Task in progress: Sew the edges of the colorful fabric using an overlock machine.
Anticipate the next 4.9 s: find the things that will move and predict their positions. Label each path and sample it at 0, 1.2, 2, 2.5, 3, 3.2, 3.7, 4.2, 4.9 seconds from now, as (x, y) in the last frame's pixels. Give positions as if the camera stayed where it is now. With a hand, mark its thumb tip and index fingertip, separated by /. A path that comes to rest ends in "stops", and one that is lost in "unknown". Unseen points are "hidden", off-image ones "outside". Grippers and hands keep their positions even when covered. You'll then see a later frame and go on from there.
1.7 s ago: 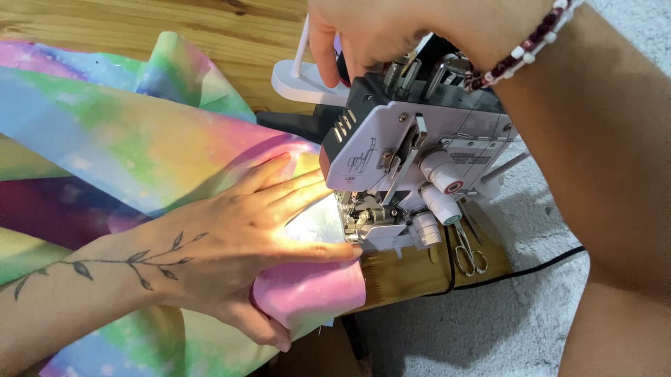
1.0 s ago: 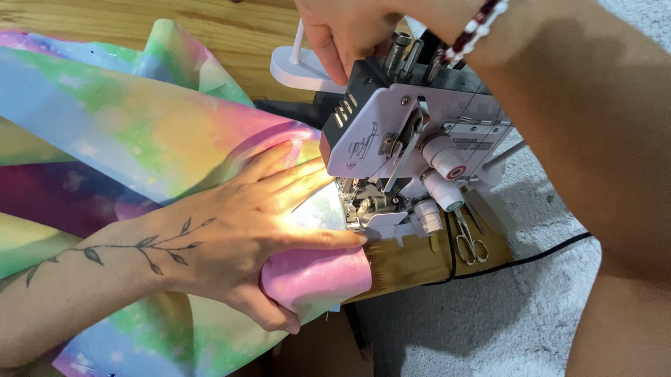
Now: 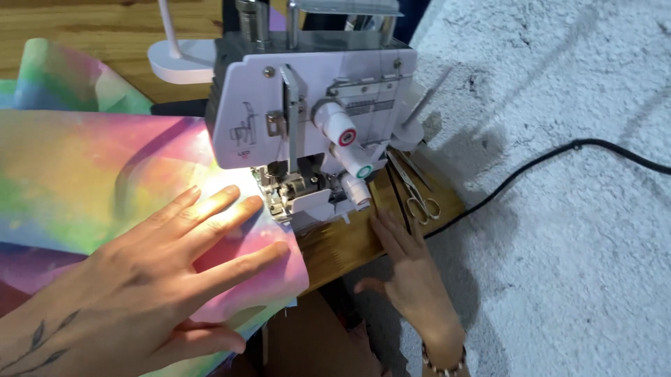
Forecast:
rainbow pastel fabric: (115, 199) (115, 199) (115, 199) (115, 199) (115, 199) (115, 199) (115, 199) (115, 199) (4, 243)
small yellow cleaning brush: (375, 204) (326, 194) (412, 234) (375, 231) (359, 230) (356, 230) (333, 215) (286, 253) (275, 288)
white hinged overlock machine cover: (318, 208) (318, 208) (318, 208) (286, 214) (294, 250) (295, 251) (262, 244) (243, 236) (237, 214)
left hand: (245, 352)/(278, 249) (285, 318)/(313, 228) (281, 344)/(309, 236) (275, 276)/(272, 203) (264, 309)/(295, 279) (267, 344)/(301, 293) (277, 317)/(279, 295) (245, 313)/(250, 292) (113, 295)/(117, 281)
right hand: (351, 288)/(372, 216) (319, 198)/(319, 174) (443, 243)/(455, 212) (315, 222)/(347, 183) (330, 237)/(352, 181) (331, 238)/(355, 180) (301, 229)/(324, 171) (278, 261)/(268, 247) (269, 284)/(263, 284)

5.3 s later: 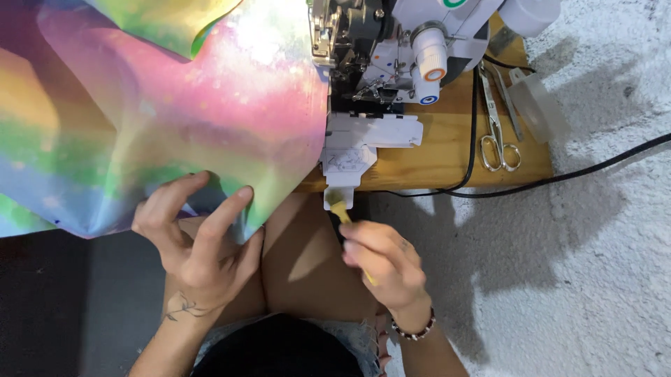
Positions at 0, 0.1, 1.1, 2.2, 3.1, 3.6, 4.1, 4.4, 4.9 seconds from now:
rainbow pastel fabric: (157, 105) (157, 101) (143, 94) (172, 66) (133, 84) (142, 80) (127, 85) (124, 83) (137, 84)
small yellow cleaning brush: (353, 236) (361, 246) (364, 234) (446, 168) (338, 119) (499, 255) (394, 209) (338, 146) (414, 223)
left hand: (257, 218)/(247, 190) (261, 224)/(252, 192) (253, 221)/(250, 203) (187, 252)/(203, 223) (147, 248)/(170, 239) (156, 253)/(167, 241) (153, 253)/(169, 242) (161, 256)/(174, 247) (169, 264)/(174, 240)
right hand: (349, 239)/(350, 242) (353, 244)/(356, 242) (367, 257)/(364, 248) (452, 161)/(444, 153) (318, 113)/(325, 87) (453, 237)/(457, 233) (358, 191)/(364, 179) (316, 143)/(325, 125) (384, 214)/(390, 202)

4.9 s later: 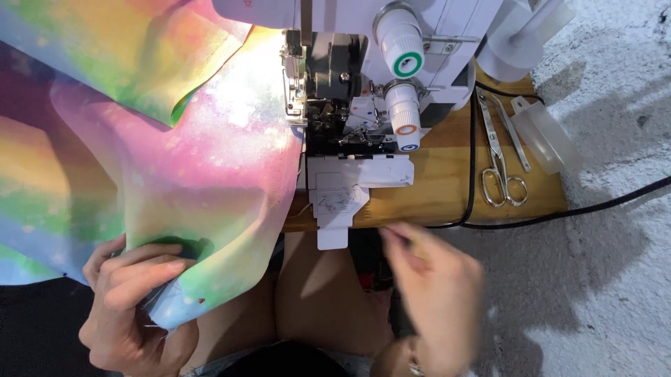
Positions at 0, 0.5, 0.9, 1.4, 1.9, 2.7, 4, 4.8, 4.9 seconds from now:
rainbow pastel fabric: (142, 136) (138, 140) (130, 135) (139, 133) (142, 134) (125, 128) (127, 130) (133, 134) (138, 136)
small yellow cleaning brush: (417, 250) (324, 188) (299, 155) (433, 222) (414, 228) (357, 179) (337, 141) (341, 161) (350, 154)
left hand: (175, 294)/(178, 272) (174, 280)/(181, 267) (182, 271)/(180, 260) (186, 279)/(170, 262) (176, 277)/(169, 267) (182, 280)/(182, 270) (181, 277)/(187, 271) (182, 273)/(189, 268) (183, 270)/(189, 269)
right hand: (386, 241)/(393, 228) (309, 191)/(321, 163) (307, 163)/(319, 180) (400, 208)/(397, 203) (416, 244)/(420, 232) (359, 193)/(362, 184) (344, 178)/(337, 155) (330, 166)/(333, 164) (356, 150)/(345, 160)

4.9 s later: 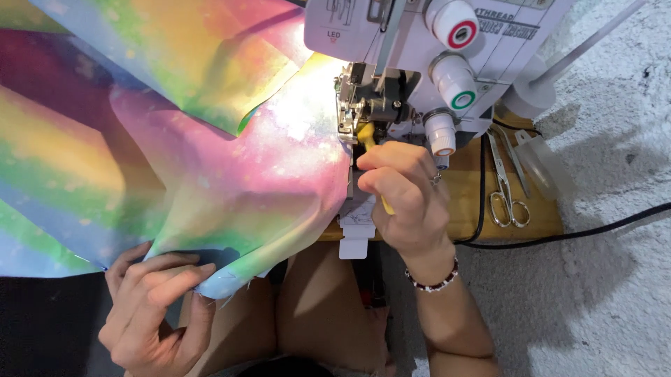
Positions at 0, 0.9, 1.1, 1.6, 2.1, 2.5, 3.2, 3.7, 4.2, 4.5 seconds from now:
rainbow pastel fabric: (173, 141) (176, 141) (174, 143) (179, 141) (174, 138) (175, 140) (188, 135) (173, 143) (86, 152) (86, 152)
small yellow cleaning brush: (376, 171) (418, 197) (392, 190) (389, 171) (388, 166) (411, 198) (451, 260) (391, 200) (369, 172) (368, 172)
left hand: (203, 275)/(209, 274) (201, 271)/(208, 271) (204, 272)/(207, 273) (203, 270)/(209, 271) (202, 269)/(208, 272) (206, 268)/(212, 271) (196, 263)/(202, 260) (117, 260)/(128, 246) (217, 244)/(218, 248) (273, 130)/(266, 166)
right hand: (381, 167)/(372, 176) (422, 209)/(430, 206) (392, 215)/(399, 193) (398, 190)/(402, 172) (402, 174)/(392, 160) (422, 212)/(414, 200) (472, 265)/(465, 255) (359, 161)/(379, 161) (345, 140)/(353, 146) (340, 141)/(357, 145)

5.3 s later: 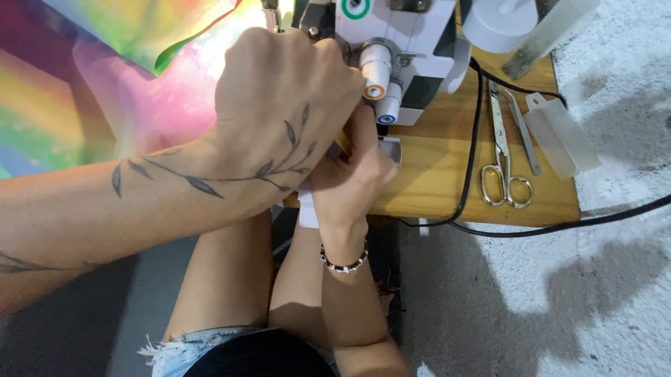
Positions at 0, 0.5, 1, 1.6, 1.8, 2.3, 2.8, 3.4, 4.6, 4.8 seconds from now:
small yellow cleaning brush: (343, 141) (338, 141) (330, 125) (323, 134) (324, 133) (329, 136) (467, 249) (488, 248) (474, 206) (457, 169)
white hinged overlock machine cover: (307, 204) (307, 204) (307, 204) (307, 204) (307, 204) (307, 204) (307, 204) (307, 204) (339, 193) (345, 186)
left hand: (268, 85)/(312, 131) (269, 93)/(306, 125) (295, 176)/(283, 106) (290, 157)/(267, 73) (289, 164)/(268, 75) (298, 168)/(269, 84) (283, 269)/(298, 247) (339, 265)/(341, 250) (336, 227)/(350, 221) (345, 211)/(355, 206)
right hand: (327, 123)/(333, 121) (322, 124)/(329, 129) (301, 99)/(310, 114) (293, 109)/(302, 118) (295, 106)/(301, 119) (294, 106)/(304, 106) (493, 267)/(465, 228) (502, 255)/(521, 253) (431, 188)/(452, 167) (413, 182)/(458, 138)

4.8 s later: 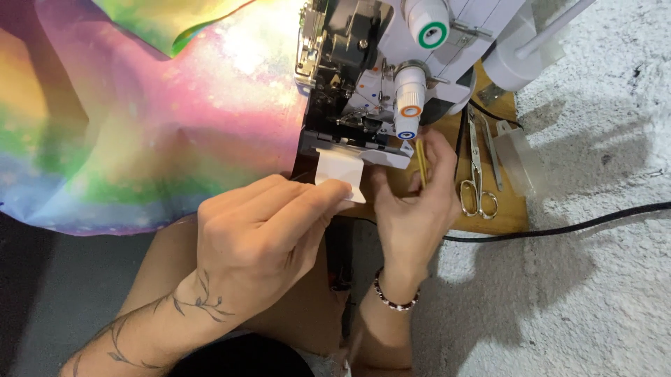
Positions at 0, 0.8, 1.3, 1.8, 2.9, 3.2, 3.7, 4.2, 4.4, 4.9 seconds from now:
rainbow pastel fabric: (147, 110) (147, 110) (147, 110) (146, 74) (181, 64) (178, 57) (175, 37) (172, 18) (173, 10) outside
small yellow cleaning brush: (421, 163) (445, 177) (504, 175) (509, 163) stops
white hinged overlock machine cover: (346, 163) (365, 121) (431, 147) stops
left hand: (330, 192)/(339, 188) (391, 278)/(370, 168) (391, 285)/(395, 211) (281, 235)/(285, 218) (379, 170)/(353, 96) (371, 199)/(392, 55) (368, 182)/(362, 76) (370, 154)/(385, 41) (371, 152)/(393, 32) (374, 131)/(401, 8)
right hand: (381, 172)/(427, 134) (390, 155)/(450, 165) (486, 147)/(516, 129) (365, 212)/(387, 182) (318, 314)/(314, 317) (316, 317)/(313, 328) (325, 295)/(305, 315) (330, 275)/(309, 305) (334, 268)/(315, 298) (345, 253)/(316, 269)

